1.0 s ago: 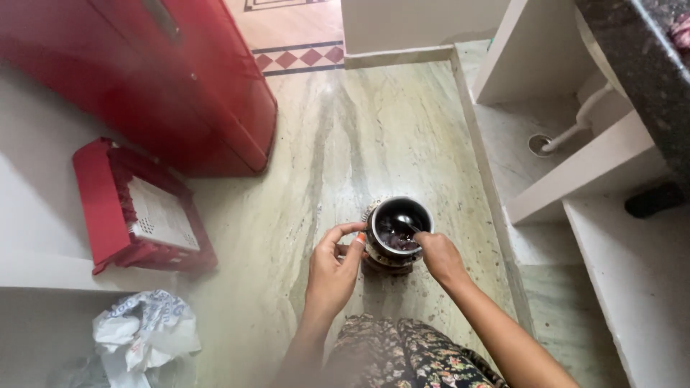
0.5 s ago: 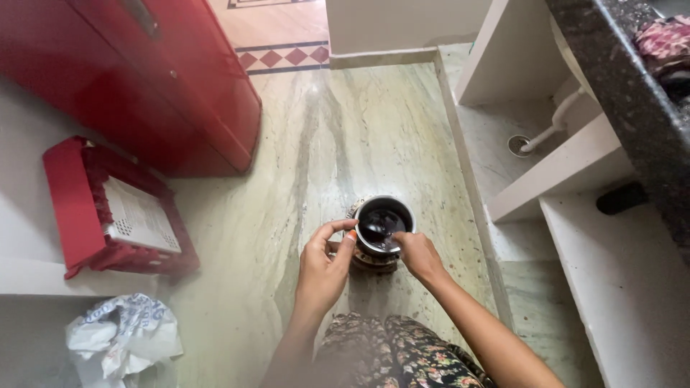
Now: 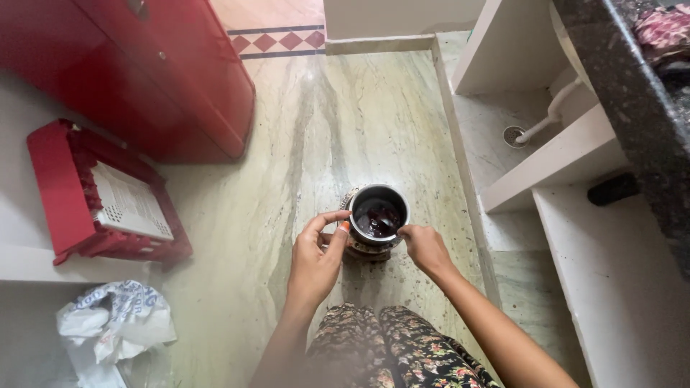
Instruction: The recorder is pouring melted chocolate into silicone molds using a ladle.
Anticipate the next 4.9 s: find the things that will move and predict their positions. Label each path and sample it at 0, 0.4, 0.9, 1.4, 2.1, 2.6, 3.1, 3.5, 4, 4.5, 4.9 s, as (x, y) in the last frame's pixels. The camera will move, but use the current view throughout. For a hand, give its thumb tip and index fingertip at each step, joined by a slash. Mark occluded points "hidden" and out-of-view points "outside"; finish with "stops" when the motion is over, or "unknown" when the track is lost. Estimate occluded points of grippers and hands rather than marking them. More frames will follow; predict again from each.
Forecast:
steel ladle: (391, 225) (393, 220) (388, 233) (401, 215) (396, 215) (384, 220) (398, 219) (383, 218) (391, 223) (399, 216) (385, 219)
right hand: (406, 234)/(400, 230) (411, 229)/(407, 224) (401, 235)/(397, 231) (416, 229)/(406, 222) (415, 227)/(403, 221) (396, 226)/(393, 222) (414, 236)/(408, 230) (396, 224)/(393, 221) (405, 222)/(400, 219) (410, 222)/(407, 219) (399, 225)/(397, 221)

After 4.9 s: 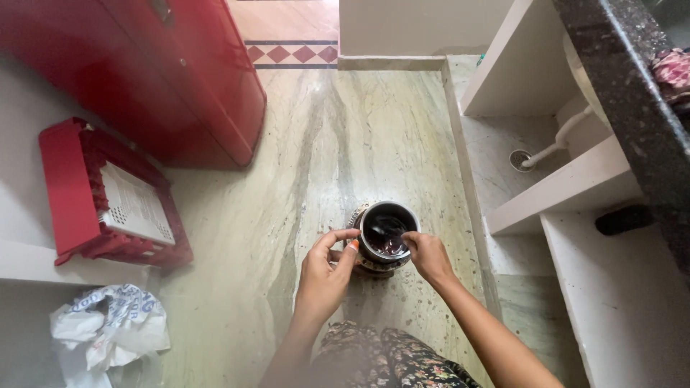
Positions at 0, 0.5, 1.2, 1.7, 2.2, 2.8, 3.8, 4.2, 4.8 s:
steel ladle: (392, 233) (399, 248) (400, 244) (398, 236) (407, 223) (402, 244) (404, 244) (388, 242) (387, 242)
left hand: (354, 245)/(357, 234) (350, 247)/(353, 236) (355, 247)/(358, 236) (349, 247)/(353, 236) (349, 248)/(351, 237) (349, 249)/(352, 240) (354, 247)/(358, 236) (356, 251)/(360, 241) (366, 255)/(369, 243)
right hand: (406, 241)/(404, 236) (415, 248)/(411, 244) (430, 259)/(427, 256) (428, 252)/(425, 249) (421, 240)/(418, 235) (428, 246)/(424, 243) (423, 265)/(418, 257) (403, 267)/(395, 258) (393, 277)/(389, 258)

